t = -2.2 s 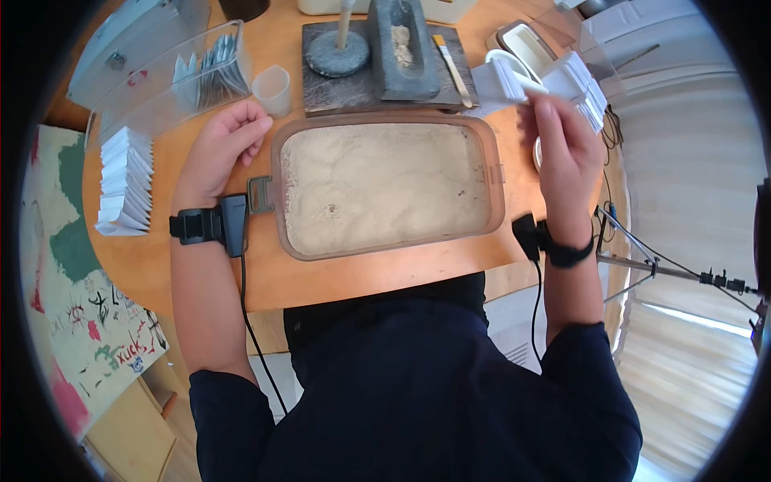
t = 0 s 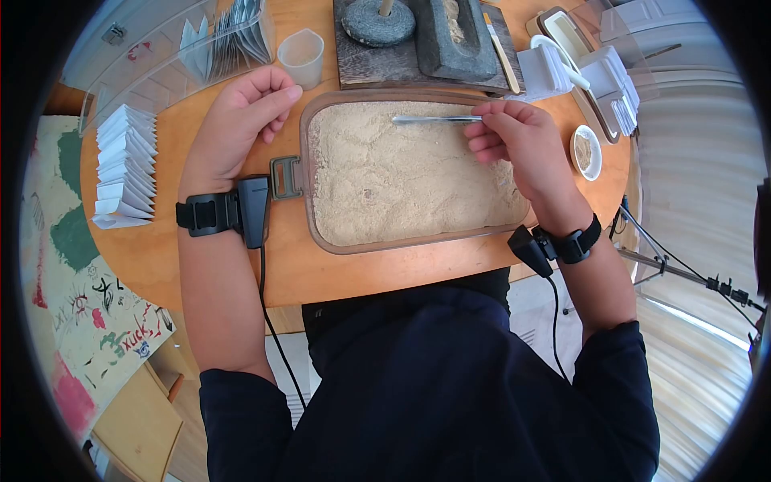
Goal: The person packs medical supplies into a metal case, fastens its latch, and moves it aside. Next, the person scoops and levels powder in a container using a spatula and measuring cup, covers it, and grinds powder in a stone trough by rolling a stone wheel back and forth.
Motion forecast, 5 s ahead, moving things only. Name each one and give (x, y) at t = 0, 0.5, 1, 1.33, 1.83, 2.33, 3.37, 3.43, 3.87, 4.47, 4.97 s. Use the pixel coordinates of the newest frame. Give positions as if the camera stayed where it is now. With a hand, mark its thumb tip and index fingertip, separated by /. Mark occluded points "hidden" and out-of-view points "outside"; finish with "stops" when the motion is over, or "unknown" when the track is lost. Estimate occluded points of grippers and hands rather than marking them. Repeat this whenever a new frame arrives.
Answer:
thin metal spatula: (446, 118) (444, 116) (494, 93) (518, 28) (501, 45) (441, 140) (464, 106) (494, 86) (514, 46) (427, 136) (394, 128)
right hand: (487, 114)/(474, 113) (483, 116)/(471, 113) (545, 99)/(529, 95) (571, 49)/(554, 39) (548, 77)/(545, 66) (503, 142)/(486, 141) (520, 125)/(502, 122) (549, 112)/(530, 108) (556, 79)/(549, 69) (481, 145)/(471, 141) (447, 132)/(437, 127)

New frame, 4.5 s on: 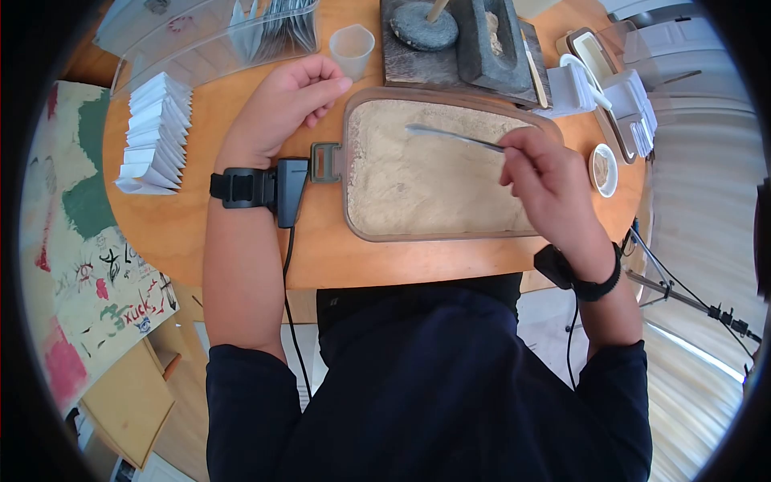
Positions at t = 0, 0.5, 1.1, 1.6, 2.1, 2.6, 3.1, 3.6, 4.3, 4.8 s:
thin metal spatula: (464, 137) (432, 127) (454, 130) (552, 60) (462, 133) (439, 150) (571, 181) (568, 169) stops
right hand: (512, 151)/(503, 146) (482, 135)/(473, 130) (501, 143)/(489, 145) (589, 91)/(582, 85) (516, 146)/(505, 137) (491, 156)/(483, 151) (591, 207)/(588, 204) (587, 194)/(586, 191) (580, 197)/(577, 197) (587, 200)/(578, 200)

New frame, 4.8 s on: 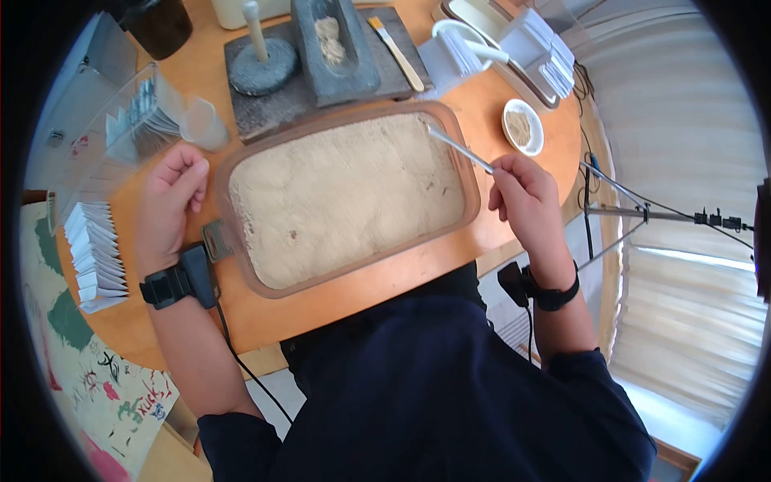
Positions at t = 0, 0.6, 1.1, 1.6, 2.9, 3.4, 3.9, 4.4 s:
thin metal spatula: (465, 152) (377, 33) (486, 92) (465, 157) (436, 153) (395, 165) (385, 158) (359, 152)
right hand: (499, 172)/(490, 175) (425, 53)/(424, 48) (510, 109)/(506, 106) (502, 175)/(500, 171) (471, 160)/(470, 156) (434, 179)/(430, 171) (421, 175)/(419, 171) (400, 169)/(399, 161)

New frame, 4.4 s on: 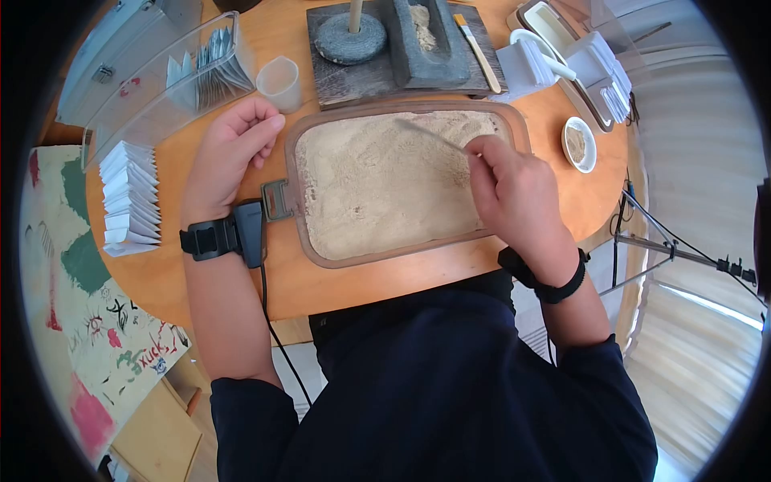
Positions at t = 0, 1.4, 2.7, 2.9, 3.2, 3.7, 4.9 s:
thin metal spatula: (438, 139) (357, 151) (403, 181) (403, 186) (476, 163) (448, 166) (399, 193)
right hand: (475, 162)/(476, 154) (411, 153)/(411, 152) (447, 191)/(444, 187) (447, 202)/(443, 195) (504, 189)/(503, 184) (474, 180)/(474, 176) (431, 187)/(425, 186)

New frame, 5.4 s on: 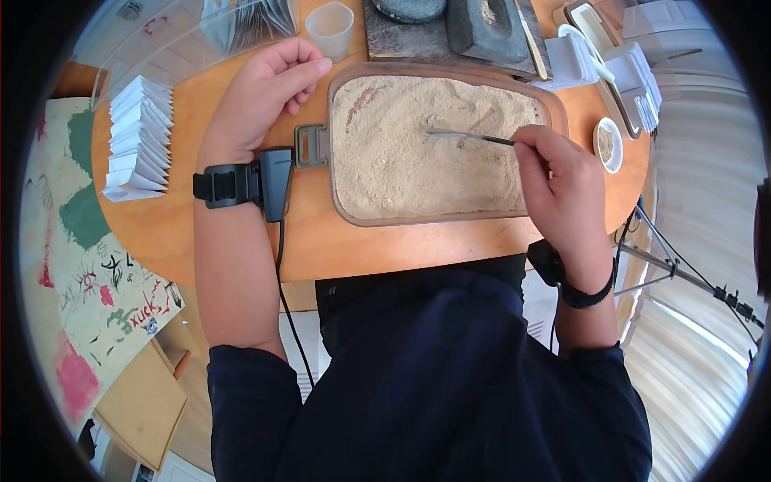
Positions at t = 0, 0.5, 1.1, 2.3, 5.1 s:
thin metal spatula: (479, 136) (461, 174) (455, 177) (421, 172) (426, 199)
right hand: (525, 151)/(520, 145) (510, 180)/(504, 178) (501, 184)/(496, 182) (473, 189)/(464, 178) (476, 199)/(469, 195)

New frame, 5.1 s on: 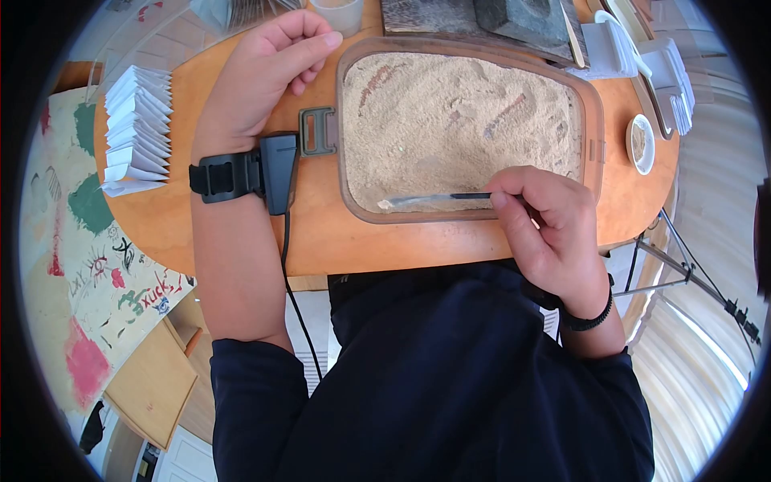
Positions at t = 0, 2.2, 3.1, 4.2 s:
thin metal spatula: (448, 196) (434, 198) (600, 36) (596, 140)
right hand: (504, 199)/(497, 195) (487, 195)/(477, 193) (646, 76)/(635, 73) (624, 164)/(621, 161)

